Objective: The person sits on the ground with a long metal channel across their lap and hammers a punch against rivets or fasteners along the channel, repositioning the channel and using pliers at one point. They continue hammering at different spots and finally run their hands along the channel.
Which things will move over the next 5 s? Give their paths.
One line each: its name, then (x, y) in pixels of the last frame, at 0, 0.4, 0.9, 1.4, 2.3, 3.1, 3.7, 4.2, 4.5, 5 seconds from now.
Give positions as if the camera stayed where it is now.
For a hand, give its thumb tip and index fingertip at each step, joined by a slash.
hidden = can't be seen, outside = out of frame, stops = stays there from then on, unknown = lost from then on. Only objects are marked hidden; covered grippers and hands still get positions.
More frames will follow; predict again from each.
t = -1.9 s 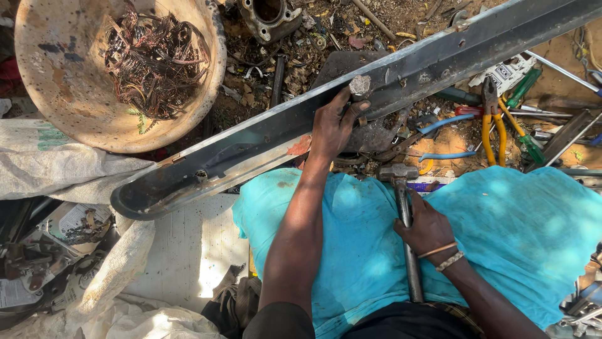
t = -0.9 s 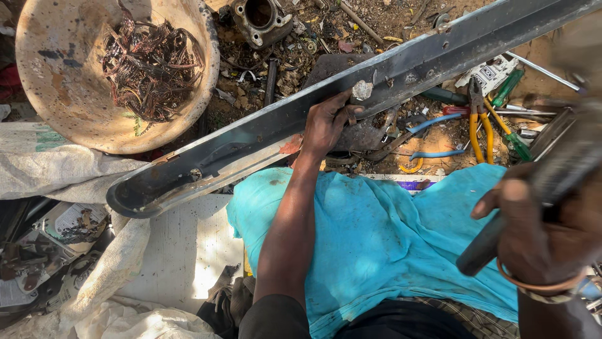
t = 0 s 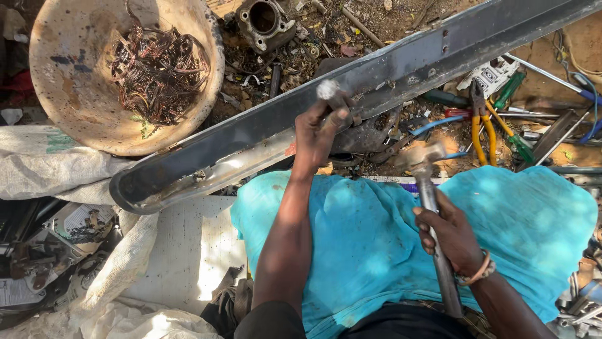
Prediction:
long grey metal channel: (384, 82) (384, 82) (382, 81) (382, 74) (375, 69) (371, 103) (330, 103) (348, 103) (340, 101) (342, 105)
steel punch with mushroomed head: (334, 96) (382, 176) (359, 169) stops
left hand: (351, 115)/(352, 104) (378, 176)/(377, 178) (316, 127)/(329, 98) (325, 122)/(333, 112) (337, 120)/(338, 110) (289, 179)/(304, 156) (269, 143)/(255, 107) (278, 128)/(280, 120) (275, 112)/(273, 113) (273, 124)/(275, 124)
right hand: (417, 213)/(417, 187) (427, 217)/(427, 190) (347, 131)/(362, 108) (362, 127)/(367, 118) (421, 88)/(422, 88) (410, 107)/(417, 106) (354, 112)/(355, 107) (372, 113)/(390, 101) (361, 131)/(360, 107) (367, 126)/(361, 116)

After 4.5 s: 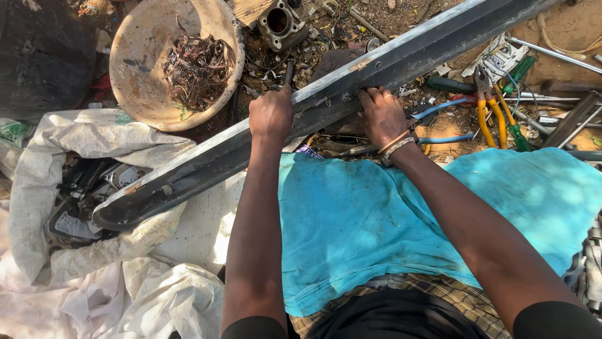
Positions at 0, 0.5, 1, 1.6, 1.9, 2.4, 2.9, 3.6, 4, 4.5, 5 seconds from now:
long grey metal channel: (343, 87) (346, 90) (347, 91) (343, 91) (361, 86) (372, 84) (384, 71) (368, 81) (359, 78) stops
metal-handled hammer: (395, 162) (395, 162) (395, 162) (395, 162) (395, 162) (395, 162) (395, 162) (395, 162) (423, 191) (423, 189) (429, 188)
yellow-handled pliers: (489, 105) (489, 105) (488, 102) (490, 94) (476, 90) (417, 128) (418, 94) (436, 125) (479, 116) stops
left hand: (283, 95)/(283, 97) (282, 107)/(285, 108) (280, 107)/(284, 107) (283, 105)/(287, 107) (290, 104)/(291, 109) (294, 108)/(295, 109) (301, 101)/(304, 104) (294, 103)/(295, 106) (285, 95)/(286, 93) stops
right hand: (362, 114)/(360, 91) (365, 107)/(359, 97) (466, 140)/(477, 134) (488, 111)/(499, 106) (467, 103)/(457, 93) (424, 126)/(414, 128) (419, 99)/(424, 110) (456, 137)/(448, 121) (425, 199)/(436, 171) (427, 163)/(418, 171) (423, 168)/(411, 173)

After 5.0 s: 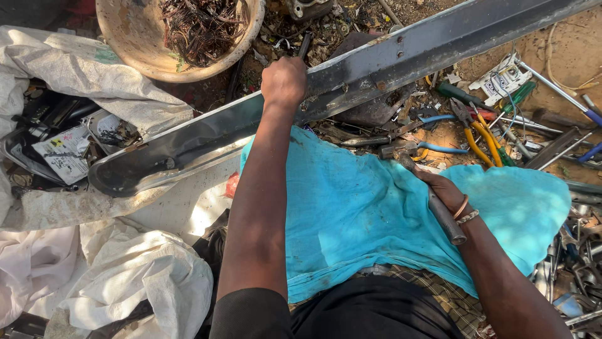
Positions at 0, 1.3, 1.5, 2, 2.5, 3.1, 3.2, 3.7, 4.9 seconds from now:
metal-handled hammer: (428, 191) (538, 132) (443, 82) (526, 96) (435, 171) (428, 195) stops
steel punch with mushroomed head: (366, 141) (366, 141) (366, 141) (366, 141) (366, 141) (379, 138) (381, 137) (391, 134) (379, 71)
left hand: (297, 69)/(297, 74) (301, 70)/(301, 81) (300, 74)/(299, 81) (300, 74)/(299, 81) (301, 73)/(299, 81) (374, 151)/(373, 151) (376, 152)/(374, 152) (383, 142)/(386, 123) (372, 85)/(380, 60)
right hand: (416, 172)/(403, 175) (542, 137)/(557, 102) (425, 105)/(443, 90) (543, 104)/(493, 106) (420, 170)/(425, 174) (410, 185)/(410, 188) (410, 184)/(411, 187) (413, 182)/(412, 185) (417, 177)/(412, 179)

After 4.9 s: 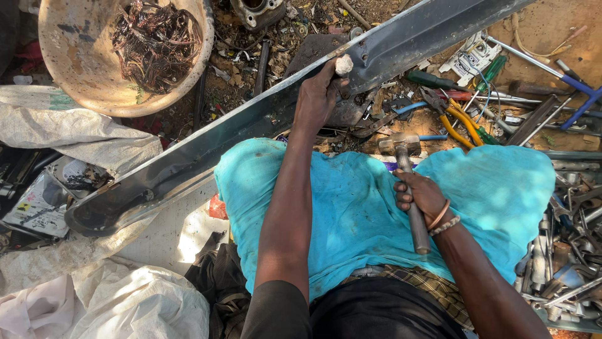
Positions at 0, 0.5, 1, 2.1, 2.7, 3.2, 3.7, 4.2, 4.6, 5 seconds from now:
metal-handled hammer: (411, 190) (540, 161) (475, 128) (399, 189) (401, 187) (400, 186) (508, 142) (418, 132) (479, 136) (455, 148)
steel punch with mushroomed head: (341, 70) (352, 78) (325, 73) (319, 75) (324, 77) (342, 75) (357, 72) (346, 73) (318, 69) (325, 66)
left hand: (339, 84)/(341, 58) (343, 86)/(349, 64) (336, 79)/(331, 62) (333, 81)/(325, 66) (332, 83)/(328, 67) (341, 84)/(339, 66) (346, 85)/(348, 64) (347, 77)/(345, 59) (333, 75)/(331, 72) (333, 76)/(331, 73)
right hand: (400, 170)/(395, 172) (532, 155)/(546, 139) (439, 161)/(455, 147) (387, 181)/(385, 175) (388, 179)/(386, 174) (387, 180)/(384, 176) (476, 163)/(489, 149) (397, 155)/(407, 148) (438, 166)/(451, 158) (423, 175)/(432, 168)

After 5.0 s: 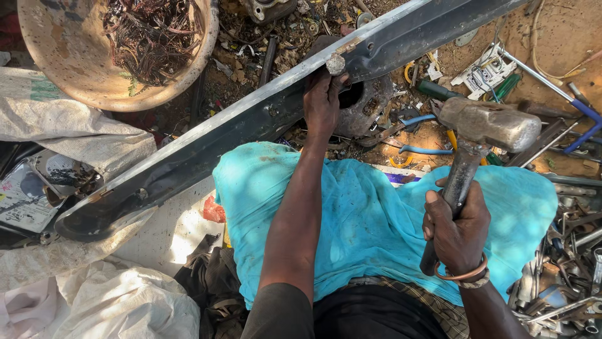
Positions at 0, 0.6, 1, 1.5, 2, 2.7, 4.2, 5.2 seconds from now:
metal-handled hammer: (466, 169) (393, 122) (414, 138) (439, 156) (412, 172) (521, 188) (394, 190) (391, 190)
steel punch with mushroomed head: (335, 70) (357, 71) (370, 66) (331, 68) (311, 76) (351, 75) (335, 82) (361, 136)
left hand: (341, 78)/(338, 75) (350, 84)/(351, 60) (354, 79)/(352, 62) (341, 75)/(334, 69) (328, 79)/(324, 71) (344, 79)/(345, 60) (348, 85)/(335, 73) (358, 145)/(364, 121)
right hand: (431, 194)/(439, 188) (382, 148)/(392, 144) (478, 165)/(503, 153) (412, 177)/(422, 178) (397, 177)/(399, 175) (471, 182)/(489, 182) (379, 180)/(383, 179) (377, 179)/(381, 178)

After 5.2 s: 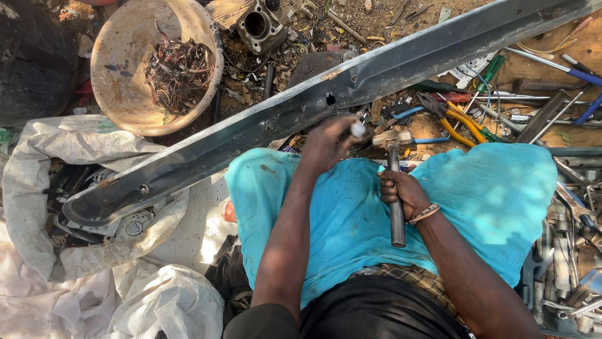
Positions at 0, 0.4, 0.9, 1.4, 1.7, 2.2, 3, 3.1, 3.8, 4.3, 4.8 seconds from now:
long grey metal channel: (327, 92) (327, 92) (325, 55) (315, 44) (301, 37) (299, 20) (306, 21) (303, 22) (287, 27) stops
metal-handled hammer: (395, 183) (390, 183) (391, 187) (384, 191) stops
steel punch with mushroomed head: (354, 133) (358, 155) stops
left hand: (351, 141)/(353, 118) (313, 132)/(319, 104) (289, 108)/(292, 92) (280, 76)/(275, 64) (276, 61)/(268, 52) (270, 71)/(267, 56) (272, 66)/(268, 57) (273, 66)/(267, 56) (275, 61)/(267, 50) stops
right hand: (382, 174)/(387, 173) (379, 175)/(381, 172) (382, 177)/(385, 167) (374, 138)/(378, 126) (340, 99)/(346, 85) (379, 99)/(386, 96) (356, 92)/(357, 88) (337, 103)/(333, 95) (347, 115)/(347, 112) (346, 111)/(347, 107) (347, 114)/(347, 113)

